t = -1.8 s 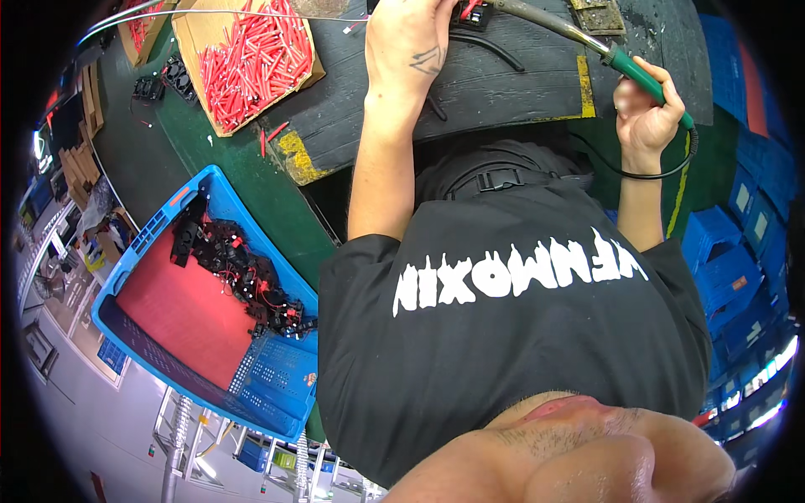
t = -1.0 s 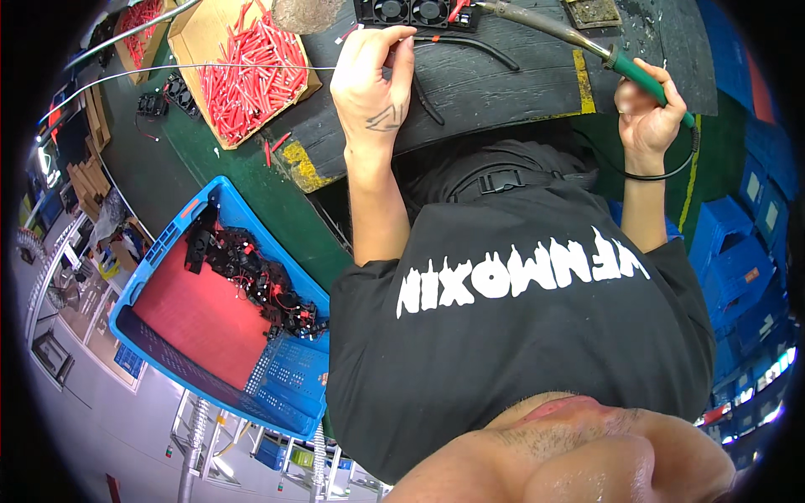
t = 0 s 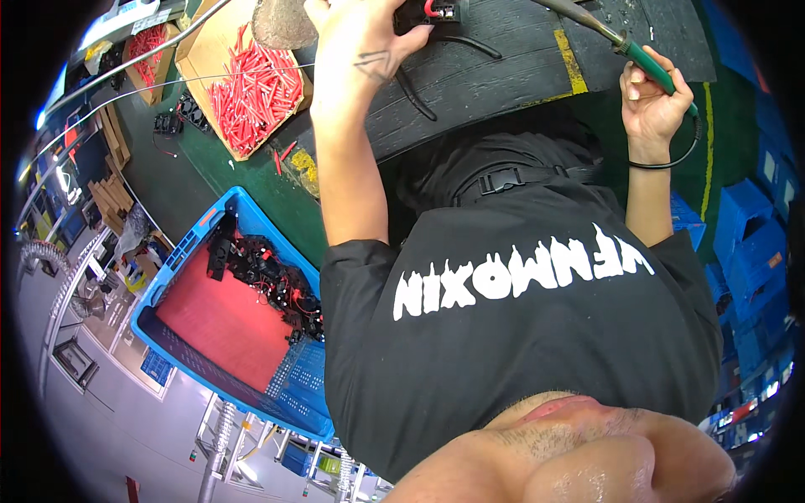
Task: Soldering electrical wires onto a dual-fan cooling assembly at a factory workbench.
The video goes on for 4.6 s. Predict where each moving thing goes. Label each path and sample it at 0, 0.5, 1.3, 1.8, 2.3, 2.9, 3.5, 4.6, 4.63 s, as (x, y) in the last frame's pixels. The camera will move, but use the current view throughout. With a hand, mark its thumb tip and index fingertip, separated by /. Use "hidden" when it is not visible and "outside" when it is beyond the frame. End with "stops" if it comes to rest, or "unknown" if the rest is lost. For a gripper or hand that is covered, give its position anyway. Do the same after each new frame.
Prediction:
green-handled soldering iron: (621, 43) (638, 40) (635, 38) (623, 31) (627, 35) (644, 28) (614, 7) outside outside
black dual-fan assembly: (413, 13) (409, 15) (429, 13) (411, 20) (417, 14) (468, 60) (176, 99) hidden hidden
left hand: (429, 27)/outside (425, 30)/outside (457, 20)/outside (451, 13)/outside (460, 17)/outside (464, 109)/(394, 13) (159, 100)/(147, 89) (250, 279)/(244, 282) (246, 282)/(241, 284)
right hand: (676, 74)/(643, 47) (690, 75)/(659, 45) (689, 75)/(657, 43) (676, 59)/(641, 31) (680, 66)/(647, 36) (700, 74)/(669, 42) (679, 44)/(641, 18) (668, 22)/(625, 5) (670, 25)/(627, 8)

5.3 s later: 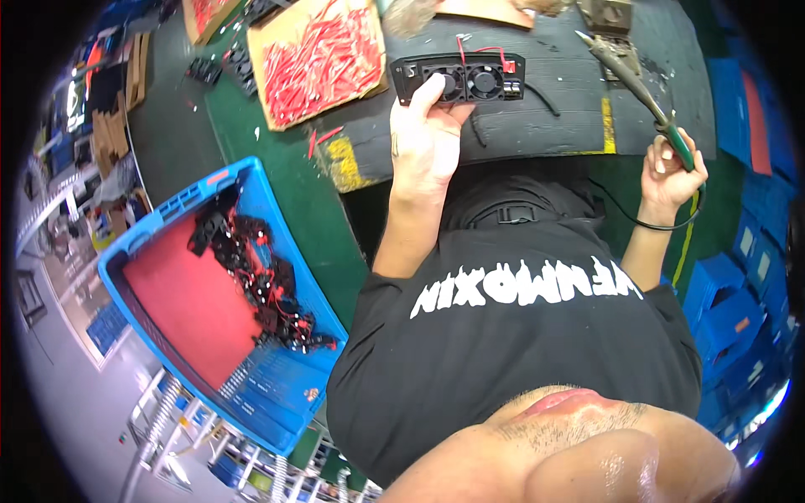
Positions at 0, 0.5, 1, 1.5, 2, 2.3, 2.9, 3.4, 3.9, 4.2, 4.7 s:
green-handled soldering iron: (655, 113) (660, 114) (657, 114) (655, 113) (659, 120) (656, 115) (651, 116) (648, 116) (642, 113) (642, 116) (636, 112)
silver solder wire: (289, 3) (289, 3) (289, 3) (289, 3) (289, 3) (289, 3) (289, 3) (289, 3) (289, 18) (282, 63) (351, 8)
black dual-fan assembly: (459, 79) (487, 53) (482, 42) (502, 56) (503, 53) (500, 61) (499, 41) (502, 38) (488, 39) stops
left hand: (434, 82)/(434, 59) (457, 64)/(454, 44) (455, 45)/(457, 36) (493, 112)/(496, 89) (497, 76)/(513, 35) (499, 77)/(523, 46) (508, 48)/(523, 14) (491, 52)/(498, 11) (417, 68)/(417, 60) (416, 84)/(420, 69) (483, 62)/(492, 45)

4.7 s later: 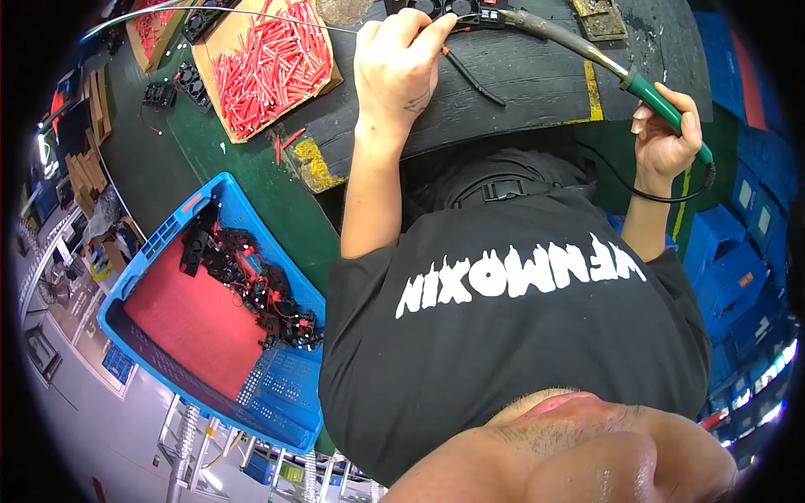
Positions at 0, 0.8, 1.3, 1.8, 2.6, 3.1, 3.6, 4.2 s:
green-handled soldering iron: (624, 75) (608, 71) (605, 69) (600, 65) (618, 70) (619, 74) (615, 72) (609, 70)
silver solder wire: (270, 16) (282, 14) (284, 21) (270, 47) (287, 27) (313, 6) (313, 8) (320, 14)
left hand: (443, 38)/(451, 18) (448, 36)/(458, 14) (450, 38)/(457, 14) (431, 55)/(434, 40) (456, 44)/(462, 22) (465, 31)/(471, 18) stops
right hand: (691, 117)/(655, 82) (675, 105)/(638, 76) (672, 103)/(634, 74) (672, 101)/(635, 72) (687, 112)/(650, 77) (685, 113)/(650, 81) unknown

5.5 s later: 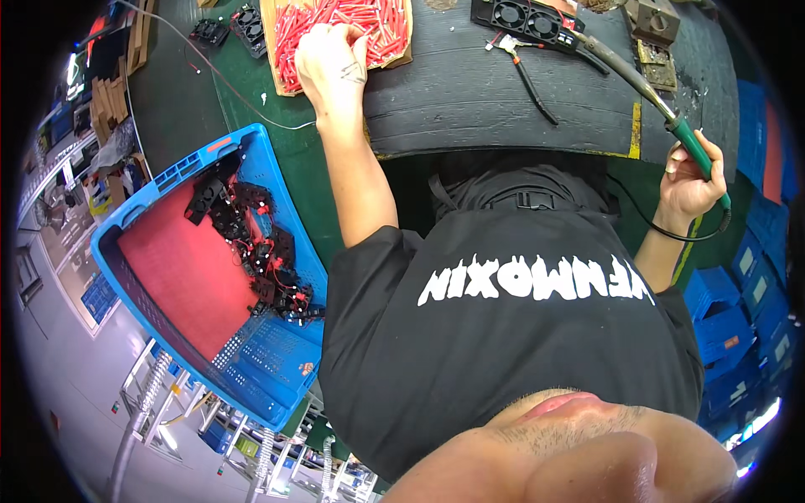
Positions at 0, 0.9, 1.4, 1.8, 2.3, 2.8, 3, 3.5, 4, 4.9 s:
green-handled soldering iron: (667, 114) (666, 123) (656, 115) stops
short red wire: hidden (518, 58) (563, 45) (560, 41) (565, 40) (562, 40) (562, 39) (564, 37) (560, 38) hidden
left hand: (366, 39)/(353, 35) (517, 64)/(517, 44) (557, 48)/(563, 35) (556, 43)/(562, 33) (560, 41)/(565, 33) (559, 39)/(565, 29) (560, 39)/(566, 32) (566, 37)/(573, 32) (565, 43)/(564, 38) (566, 38)/(571, 32)
right hand: (718, 163)/(695, 129) (715, 170)/(689, 135) (708, 158)/(680, 125) stops

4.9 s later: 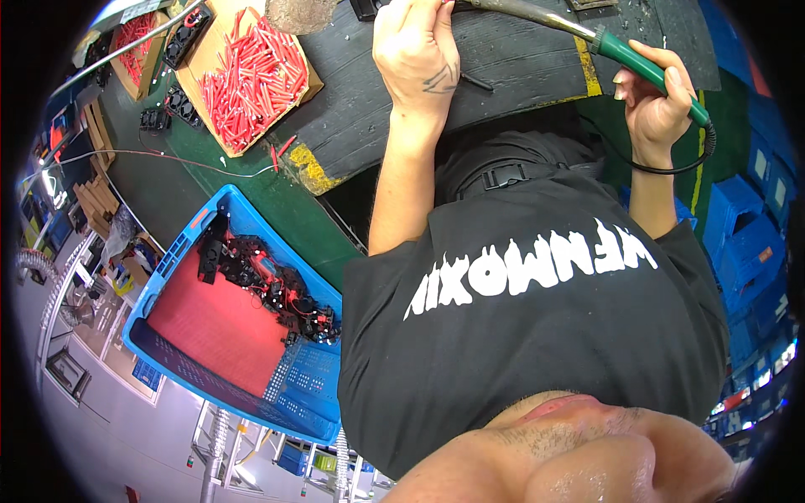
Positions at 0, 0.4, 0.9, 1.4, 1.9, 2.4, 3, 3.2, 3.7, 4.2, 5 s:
right hand: (674, 74)/(630, 43) (674, 70)/(631, 41) (659, 57)/(627, 35) (659, 58)/(628, 34) (661, 60)/(627, 38) (675, 68)/(632, 41) (673, 63)/(627, 36) (675, 63)/(628, 36) (676, 65)/(630, 36) (675, 62)/(630, 35) (670, 57)/(628, 35)

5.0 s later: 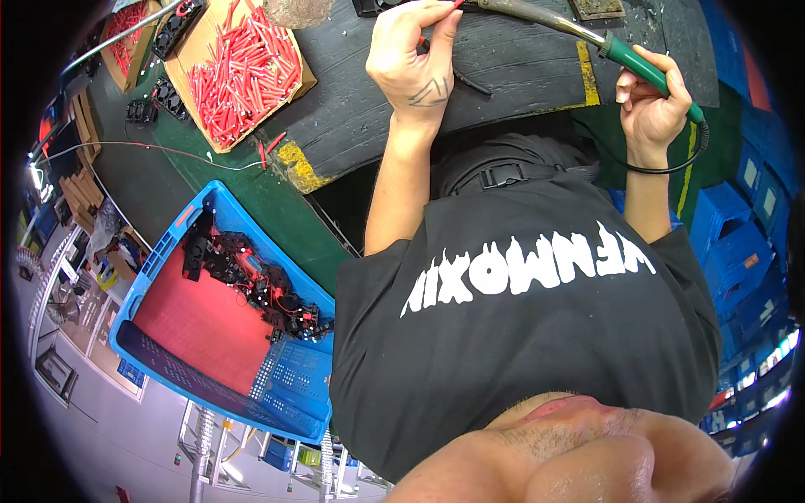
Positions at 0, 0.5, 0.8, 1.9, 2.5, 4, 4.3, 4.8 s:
left hand: (457, 10)/(445, 5) (473, 3)/outside (474, 4)/outside (458, 12)/(449, 7) outside outside outside (331, 120)/(333, 103)

